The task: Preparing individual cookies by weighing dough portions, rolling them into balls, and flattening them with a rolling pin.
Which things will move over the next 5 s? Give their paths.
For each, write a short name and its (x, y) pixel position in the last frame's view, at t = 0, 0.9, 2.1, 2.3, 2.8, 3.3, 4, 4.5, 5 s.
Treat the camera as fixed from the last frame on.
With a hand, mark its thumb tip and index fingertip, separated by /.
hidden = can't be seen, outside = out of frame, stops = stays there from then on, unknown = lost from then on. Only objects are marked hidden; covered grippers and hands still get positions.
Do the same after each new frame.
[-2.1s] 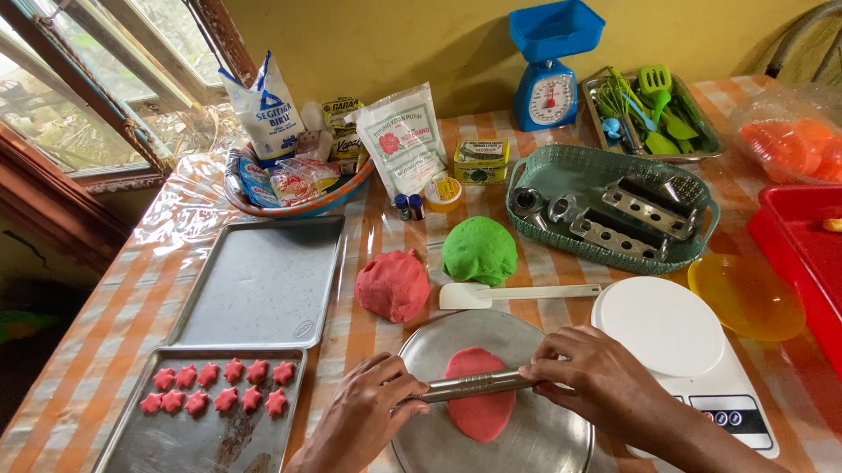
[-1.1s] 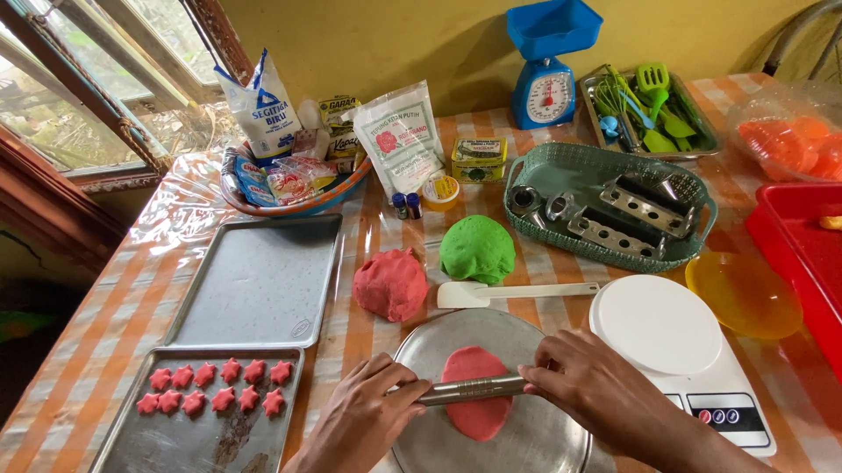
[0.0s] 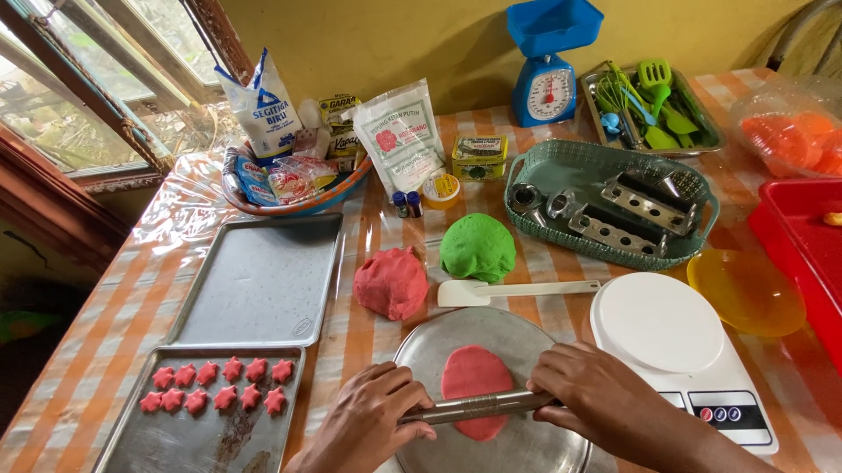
steel rolling pin: (483, 406) (482, 424) (482, 422) (482, 416) (483, 411) (483, 409) (483, 401) (484, 395) (484, 385)
left hand: (435, 437)/(425, 412) (439, 465)/(418, 430) (443, 441)/(425, 431) (441, 430)/(432, 414) (438, 429)/(422, 418) (438, 437)/(422, 413) (436, 428)/(420, 409) (430, 426)/(424, 400) (430, 409)/(432, 382)
right hand: (533, 422)/(534, 403) (536, 439)/(537, 420) (535, 433)/(543, 420) (533, 427)/(539, 415) (532, 422)/(536, 408) (531, 421)/(533, 403) (534, 410)/(530, 393) (540, 409)/(531, 385) (533, 396)/(518, 364)

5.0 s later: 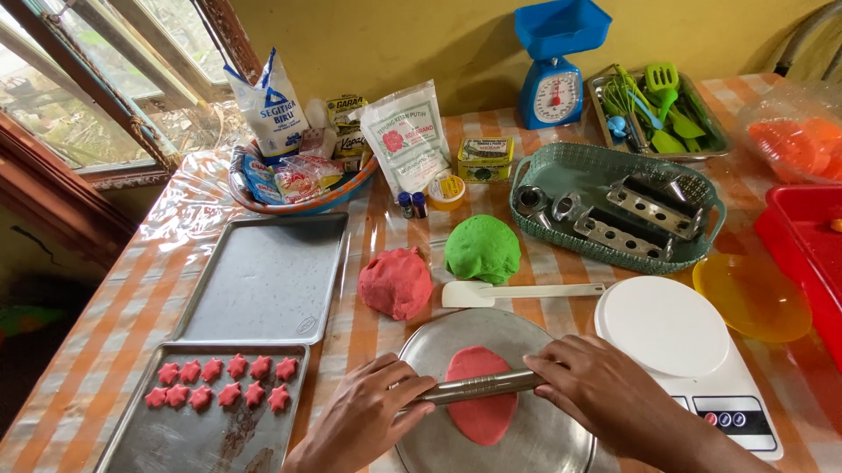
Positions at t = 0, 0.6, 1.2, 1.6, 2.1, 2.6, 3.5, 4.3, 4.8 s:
steel rolling pin: (488, 385) (488, 376) (487, 368) (487, 368) (486, 358) (485, 352) (487, 365) (487, 377) (488, 387)
left hand: (434, 409)/(436, 381) (429, 396)/(433, 374) (427, 389)/(428, 366) (432, 398)/(421, 352) (422, 377)/(420, 355) (417, 372)/(420, 340) (425, 382)/(429, 367) (433, 395)/(434, 375) (448, 407)/(438, 383)
right hand: (537, 397)/(522, 365) (534, 388)/(517, 360) (531, 378)/(516, 350) (532, 382)/(515, 347) (556, 367)/(517, 338) (558, 364)/(514, 327) (536, 372)/(513, 342) (541, 382)/(506, 360) (522, 400)/(507, 379)

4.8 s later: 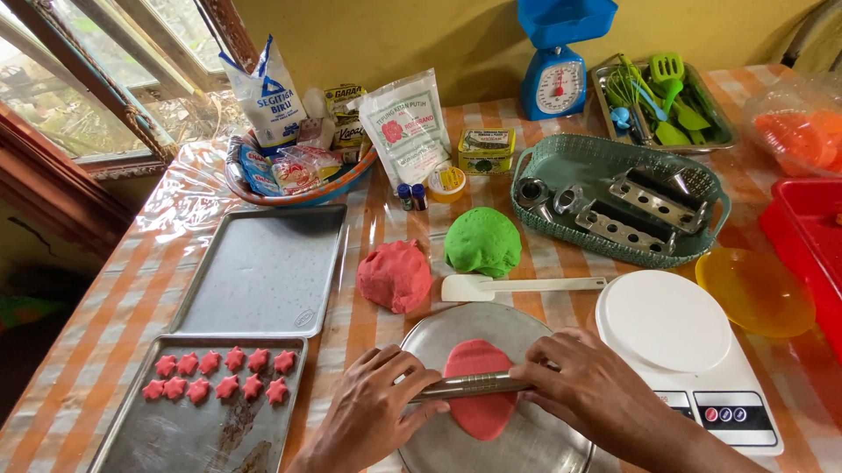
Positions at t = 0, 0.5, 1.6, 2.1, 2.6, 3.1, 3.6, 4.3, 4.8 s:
steel rolling pin: (488, 384) (489, 391) (489, 406) (491, 415) (488, 400) (486, 387) (485, 375) (485, 365) (484, 361)
left hand: (448, 403)/(438, 379) (445, 411)/(436, 395) (452, 433)/(429, 412) (453, 446)/(428, 414) (447, 423)/(431, 399) (443, 409)/(434, 380) (436, 396)/(434, 372) (434, 385)/(433, 359) (427, 382)/(431, 362)
right hand: (523, 396)/(507, 375) (524, 401)/(510, 382) (533, 420)/(529, 402) (529, 424)/(535, 404) (529, 411)/(515, 382) (527, 401)/(514, 360) (544, 383)/(513, 351) (542, 376)/(511, 341) (555, 372)/(513, 342)

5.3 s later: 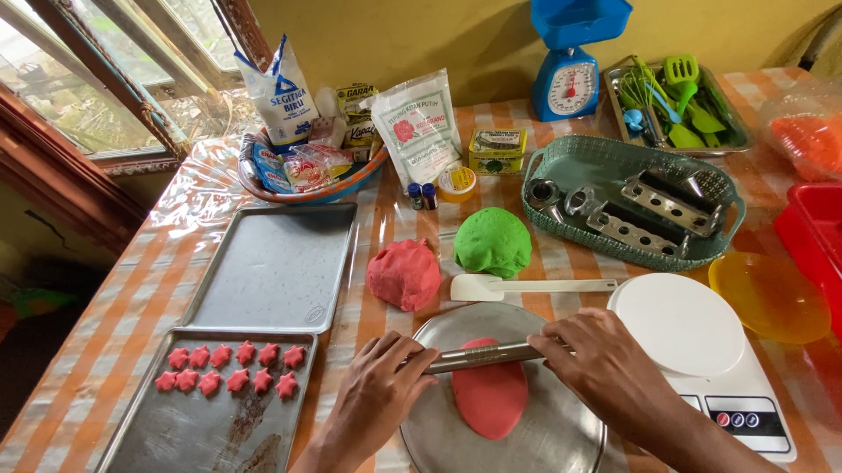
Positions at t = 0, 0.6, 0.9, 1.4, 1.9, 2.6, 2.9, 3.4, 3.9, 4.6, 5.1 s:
steel rolling pin: (493, 355) (492, 344) (491, 346) (491, 335) (492, 349) (496, 361) (499, 361) (498, 360) (500, 359) (498, 362) (496, 370)
left hand: (434, 383)/(437, 350) (432, 369)/(433, 334) (427, 369)/(432, 340) (416, 354)/(434, 326) (429, 375)/(437, 346) (436, 381)/(442, 358) (435, 380)/(442, 359) (435, 380)/(443, 358) (436, 382)/(442, 359) (437, 379)/(438, 362) (444, 385)/(440, 360)
right hand: (567, 359)/(530, 337) (566, 353)/(525, 319) (570, 350)/(527, 327) (561, 340)/(516, 311) (568, 351)/(520, 328) (525, 364)/(516, 341) (491, 336)/(488, 333) (490, 329)/(499, 334) (585, 281)/(576, 261) (548, 367)/(530, 344) (536, 380)/(521, 346)

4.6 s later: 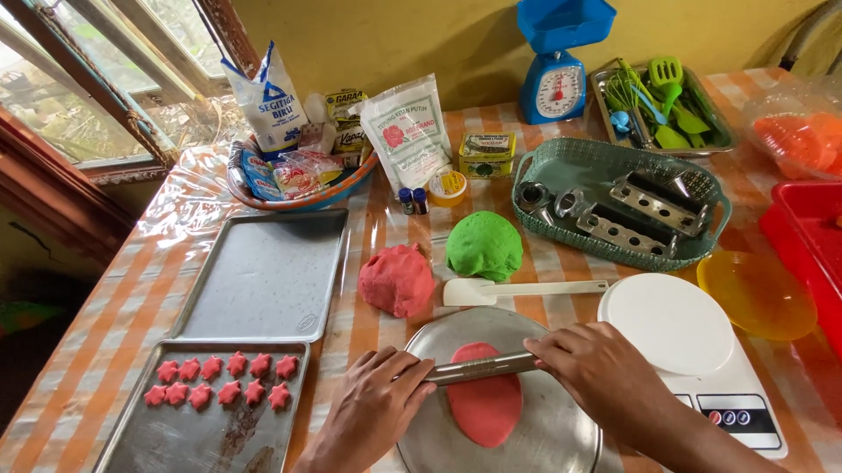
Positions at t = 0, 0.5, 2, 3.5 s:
steel rolling pin: (493, 367) (492, 375) (491, 409) (494, 423)
left hand: (432, 386)/(433, 368) (439, 392)/(435, 367) (443, 435)/(438, 409) (453, 443)/(439, 421)
right hand: (543, 370)/(525, 347) (531, 384)/(516, 350) (534, 415)/(518, 393) (537, 438)/(527, 413)

